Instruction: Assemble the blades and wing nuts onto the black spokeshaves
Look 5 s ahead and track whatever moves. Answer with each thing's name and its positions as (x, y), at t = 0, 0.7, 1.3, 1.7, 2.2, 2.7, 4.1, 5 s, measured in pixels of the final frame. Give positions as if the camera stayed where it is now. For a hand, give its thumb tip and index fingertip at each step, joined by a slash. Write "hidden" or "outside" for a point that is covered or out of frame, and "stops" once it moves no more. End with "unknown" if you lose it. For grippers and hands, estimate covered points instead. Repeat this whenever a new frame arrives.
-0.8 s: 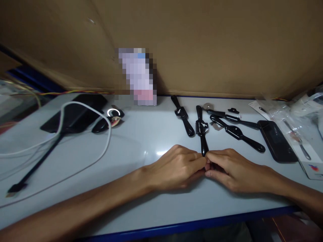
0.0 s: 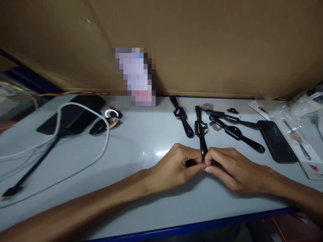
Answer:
left hand: (206, 163)/(195, 173) (209, 162)/(196, 173) (209, 166)/(196, 176) (208, 166)/(197, 178) (208, 169)/(199, 177) (208, 170)/(192, 178) (211, 172)/(190, 173) (208, 162)/(191, 173)
right hand: (206, 168)/(213, 172) (208, 163)/(207, 166) (206, 164)/(206, 172) (206, 170)/(207, 174) (207, 175)/(211, 180) (208, 173)/(212, 178) (207, 174)/(213, 178) (207, 166)/(207, 167)

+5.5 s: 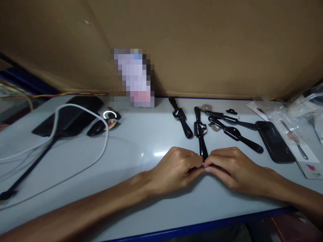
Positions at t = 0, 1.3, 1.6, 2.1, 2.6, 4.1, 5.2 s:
left hand: (207, 164)/(195, 176) (200, 166)/(192, 175) (198, 165)/(190, 174) (197, 166)/(192, 176) (199, 164)/(194, 176) (199, 165)/(193, 175) (209, 163)/(194, 170)
right hand: (206, 167)/(207, 174) (215, 167)/(209, 172) (216, 168)/(210, 173) (210, 167)/(207, 170) (209, 167)/(207, 172) (210, 167)/(208, 172) (213, 161)/(213, 167)

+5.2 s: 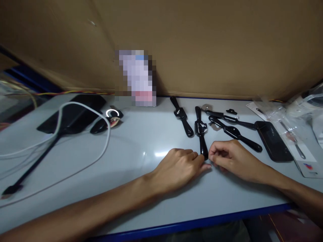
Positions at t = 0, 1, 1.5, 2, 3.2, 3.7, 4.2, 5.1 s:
left hand: (209, 161)/(194, 168) (207, 159)/(195, 168) (207, 160)/(196, 168) (209, 162)/(194, 166) (211, 171)/(195, 174) (211, 171)/(194, 174) (211, 171)/(195, 171) (206, 157)/(193, 166)
right hand: (214, 159)/(213, 165) (209, 159)/(213, 168) (210, 157)/(213, 165) (207, 157)/(211, 161) unknown

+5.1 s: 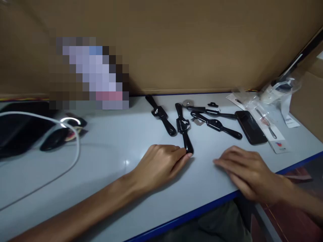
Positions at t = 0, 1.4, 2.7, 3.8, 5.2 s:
black spokeshave without blade: (216, 124) (216, 124) (186, 152) (183, 148) (181, 143)
left hand: (190, 152)/(179, 163) (191, 150)/(191, 148) (145, 125)/(150, 92) (173, 129)/(172, 138) unknown
right hand: (227, 164)/(214, 160) (286, 178)/(274, 175) (174, 146)/(182, 152) (191, 135)/(187, 138) (191, 127)/(189, 131)

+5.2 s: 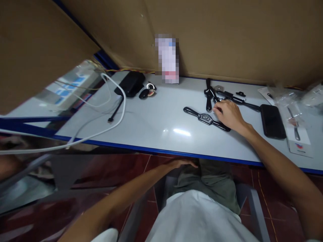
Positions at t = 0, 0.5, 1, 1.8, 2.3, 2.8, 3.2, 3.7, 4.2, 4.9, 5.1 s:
smartphone with lit screen: (169, 61) (169, 61) (169, 61) (169, 61) (169, 61) (169, 61) (169, 61) (169, 61) (170, 62) (173, 64) (173, 66)
right hand: (215, 108)/(213, 111) (215, 108)/(213, 110) (215, 109)/(213, 112) (200, 118)/(204, 118) (197, 119)/(202, 126) (220, 102)/(218, 107) (192, 70)/(187, 67) (179, 67)/(182, 69) (178, 56)/(174, 42) (180, 66)/(182, 65) (177, 68)/(178, 68)

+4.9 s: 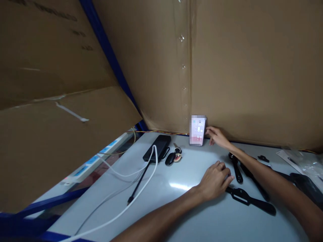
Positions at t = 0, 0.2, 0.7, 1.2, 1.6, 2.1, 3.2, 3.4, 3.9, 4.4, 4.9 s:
left hand: (234, 178)/(231, 179) (233, 178)/(230, 178) (233, 177)/(230, 178) (233, 177)/(230, 179) (233, 177)/(230, 179) (232, 177)/(230, 179) (237, 201)/(241, 191) stops

